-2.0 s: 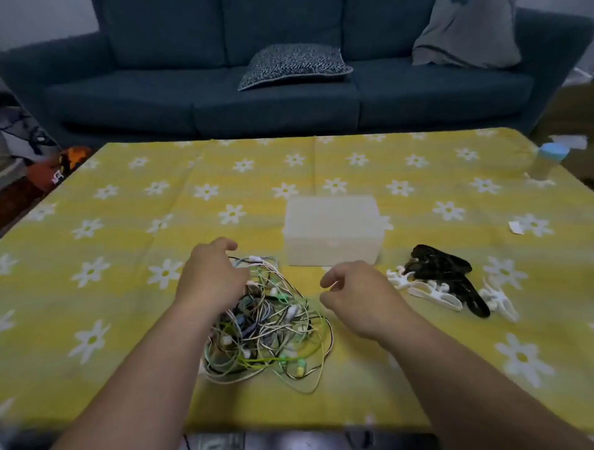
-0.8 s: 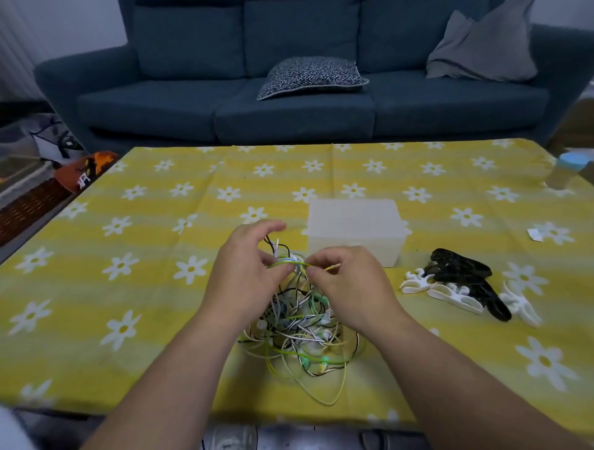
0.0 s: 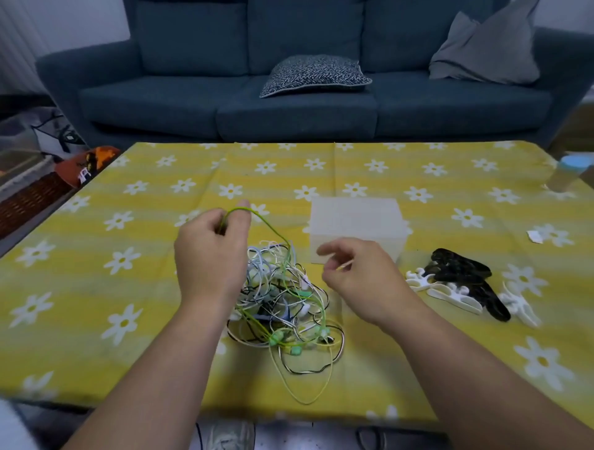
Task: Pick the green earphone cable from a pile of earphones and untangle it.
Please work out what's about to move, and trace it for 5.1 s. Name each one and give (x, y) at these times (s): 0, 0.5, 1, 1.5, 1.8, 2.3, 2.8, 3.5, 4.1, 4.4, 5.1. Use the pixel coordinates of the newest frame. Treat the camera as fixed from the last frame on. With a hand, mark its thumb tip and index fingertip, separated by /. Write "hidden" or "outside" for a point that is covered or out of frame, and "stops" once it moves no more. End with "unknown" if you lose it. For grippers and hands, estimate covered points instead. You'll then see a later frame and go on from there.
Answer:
green earphone cable: (283, 243) (317, 242) (337, 236) (350, 215) (338, 218) (311, 223) (320, 285) (365, 270) (392, 266) (360, 267) (428, 269)
tangled pile of earphones: (278, 304) (289, 306) (270, 302) (266, 299) (263, 297) (250, 299) (280, 317) (277, 307) (271, 301) (282, 308) (278, 309)
left hand: (246, 202)/(222, 246) (273, 266)/(262, 280) (238, 270)/(223, 269) (222, 226)/(223, 240) (212, 233)/(215, 238) (158, 204)/(184, 241) (296, 244)/(277, 267) (289, 270)/(281, 263) (199, 257)/(198, 246) (284, 258)/(285, 216) (281, 252)/(277, 264)
right hand: (327, 271)/(313, 250) (379, 198)/(349, 230) (458, 178)/(415, 185) (491, 179)/(483, 197) (466, 189)/(446, 205) (443, 226)/(457, 251) (357, 275)/(322, 229) (355, 210)/(359, 226) (400, 204)/(406, 217) (355, 208)/(369, 224) (468, 215)/(463, 224)

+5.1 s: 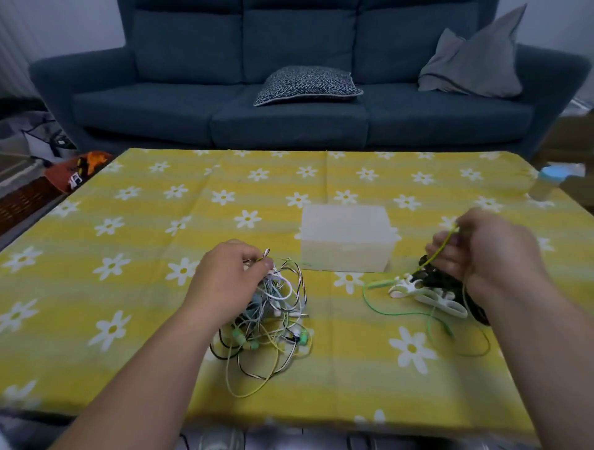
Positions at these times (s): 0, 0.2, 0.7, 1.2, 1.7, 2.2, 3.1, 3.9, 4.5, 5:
green earphone cable: (413, 274) (394, 295) (415, 306) (323, 289) (341, 298) (343, 266) (353, 279) (359, 272) (365, 279) (370, 281)
tangled pile of earphones: (267, 314) (269, 314) (270, 319) (265, 311) (260, 307) (260, 307) (256, 309) (267, 312) (270, 315) (270, 319)
left hand: (271, 258)/(267, 269) (276, 260)/(275, 273) (286, 272)/(290, 279) (261, 277)/(263, 267) (236, 256)/(245, 257) (196, 282)/(212, 263) (213, 251)/(213, 249) (247, 278)/(255, 275) (275, 258)/(271, 228) (271, 263)/(274, 260)
right hand: (451, 222)/(447, 231) (410, 286)/(420, 292) (293, 275)/(286, 245) (313, 239)/(309, 252) (335, 230)/(334, 243) (358, 202)/(350, 218) (354, 212)/(356, 222) (377, 191)/(377, 205) (363, 208)/(374, 224) (389, 225)/(401, 230)

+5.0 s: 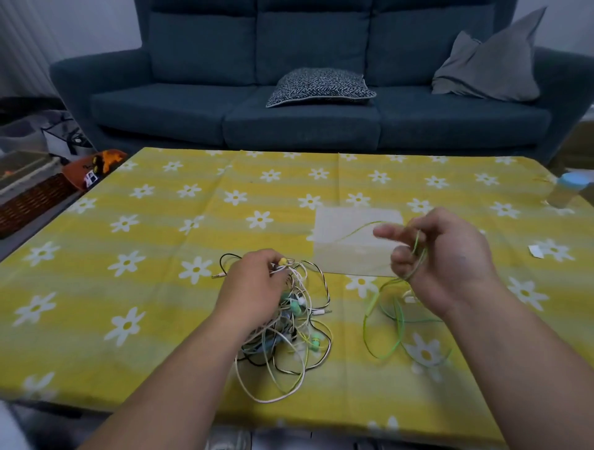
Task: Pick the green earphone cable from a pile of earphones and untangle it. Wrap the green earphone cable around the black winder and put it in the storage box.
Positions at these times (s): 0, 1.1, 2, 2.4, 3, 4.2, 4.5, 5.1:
green earphone cable: (385, 286) (363, 322) (405, 273) (409, 272) (411, 281) (469, 333) (453, 331) (453, 331)
tangled pile of earphones: (283, 320) (281, 322) (287, 341) (286, 331) (270, 317) (259, 302) stops
black cable winder: (493, 312) (493, 312) (493, 312) (493, 312) (493, 312) (493, 312) (494, 311) (508, 281)
left hand: (286, 264)/(288, 261) (264, 264)/(287, 244) (313, 310)/(327, 296) (307, 295)/(309, 281) (236, 262)/(235, 260) (373, 311)/(358, 326) (380, 315)/(368, 324) (379, 292)/(374, 279)
right hand: (408, 229)/(421, 235) (361, 297)/(356, 313) (437, 211)/(441, 223) (445, 211)/(454, 225) (423, 214)/(442, 228) (538, 314)/(550, 319) (515, 317)/(516, 323) (538, 303)/(516, 283)

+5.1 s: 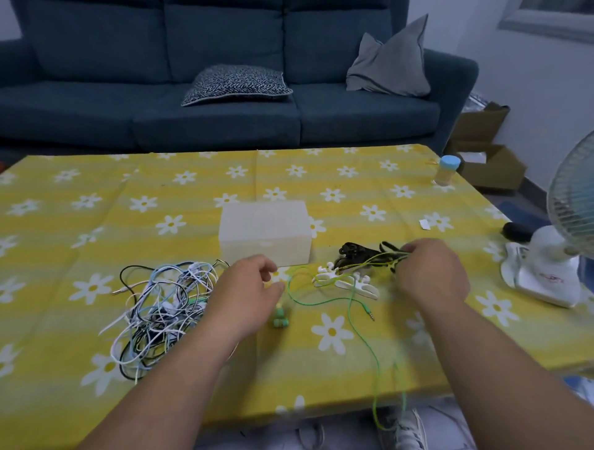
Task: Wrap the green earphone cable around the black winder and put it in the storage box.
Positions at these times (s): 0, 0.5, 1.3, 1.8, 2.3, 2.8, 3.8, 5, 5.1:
green earphone cable: (351, 302) (351, 302) (326, 299) (337, 299) (327, 300) (332, 302) (336, 296) (330, 274) (329, 274)
black cable winder: (392, 253) (306, 259) (278, 248) (289, 259) (279, 250) (290, 267) (297, 263) (277, 283) (278, 289)
left hand: (282, 280)/(278, 269) (296, 258)/(302, 242) (254, 237)/(264, 235) (266, 240)/(282, 244) (260, 229)/(273, 237) (279, 243)/(287, 253) (299, 272)/(296, 246) (271, 278)/(288, 264) (273, 285)/(291, 269)
right hand: (414, 268)/(399, 254) (318, 262)/(296, 245) (301, 279)/(297, 283) (314, 261)/(303, 250) (322, 275)/(298, 241) (308, 265)/(295, 248) (307, 258)/(305, 252) (429, 205)/(428, 192) (435, 207)/(436, 193)

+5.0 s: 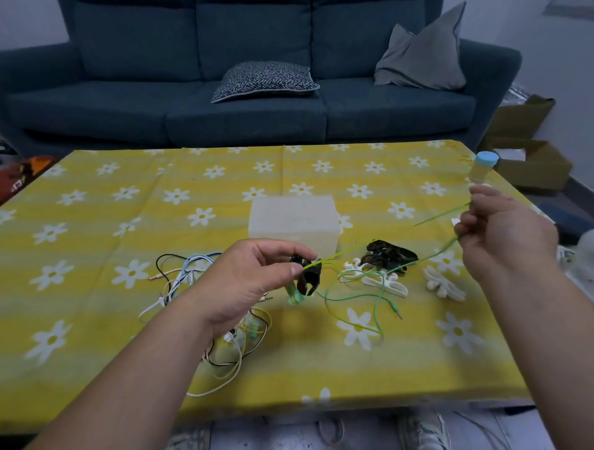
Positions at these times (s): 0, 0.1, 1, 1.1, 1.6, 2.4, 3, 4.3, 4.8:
green earphone cable: (357, 269) (357, 269) (356, 294) (354, 294) (355, 294) (373, 292) (366, 295) (303, 250) (294, 239)
black cable winder: (307, 275) (309, 280) (304, 271) (302, 270) (308, 265) (333, 273) (317, 250) (303, 247) (294, 239)
left hand: (302, 270)/(320, 256) (304, 276)/(322, 262) (296, 269)/(315, 255) (293, 267)/(312, 252) (295, 265)/(315, 248) (322, 275)/(333, 255) (305, 252)/(314, 234) (295, 245)/(300, 230) (287, 243)/(291, 223)
right hand: (466, 202)/(466, 188) (473, 203)/(474, 190) (313, 247)/(303, 264) (317, 254)/(316, 264) (316, 248)/(311, 254) (352, 234)/(342, 230) (324, 250)/(327, 269) (313, 266)/(311, 290) (301, 267)/(298, 291)

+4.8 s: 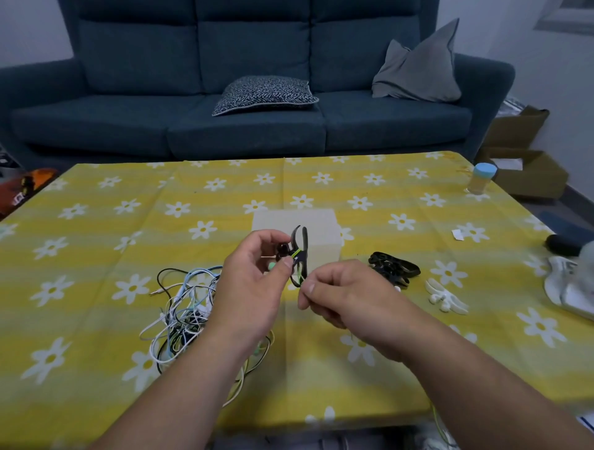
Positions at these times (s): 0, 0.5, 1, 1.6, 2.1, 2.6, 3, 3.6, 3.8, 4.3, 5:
green earphone cable: (297, 255) (373, 308) (369, 310) (295, 264) (365, 308) (300, 253) (311, 272) (339, 291) (322, 264) (284, 244) (284, 243)
black cable winder: (297, 255) (325, 284) (325, 266) (289, 254) (336, 291) (297, 251) (303, 263) (332, 293) (319, 264) (279, 243) (279, 241)
left hand: (290, 258)/(294, 239) (319, 285)/(325, 267) (318, 275)/(318, 251) (282, 259)/(282, 240) (326, 298)/(332, 276) (291, 260)/(286, 238) (297, 268)/(299, 249) (322, 297)/(331, 276) (312, 273)/(313, 249) (274, 248)/(272, 231) (274, 247)/(272, 231)
right hand: (304, 283)/(302, 308) (343, 251)/(344, 269) (334, 260)/(336, 287) (305, 278)/(307, 301) (346, 244)/(352, 264) (309, 282)/(308, 312) (313, 284)/(315, 301) (345, 255)/(347, 265) (327, 276)/(324, 290) (310, 271)/(297, 292) (307, 273)/(303, 281)

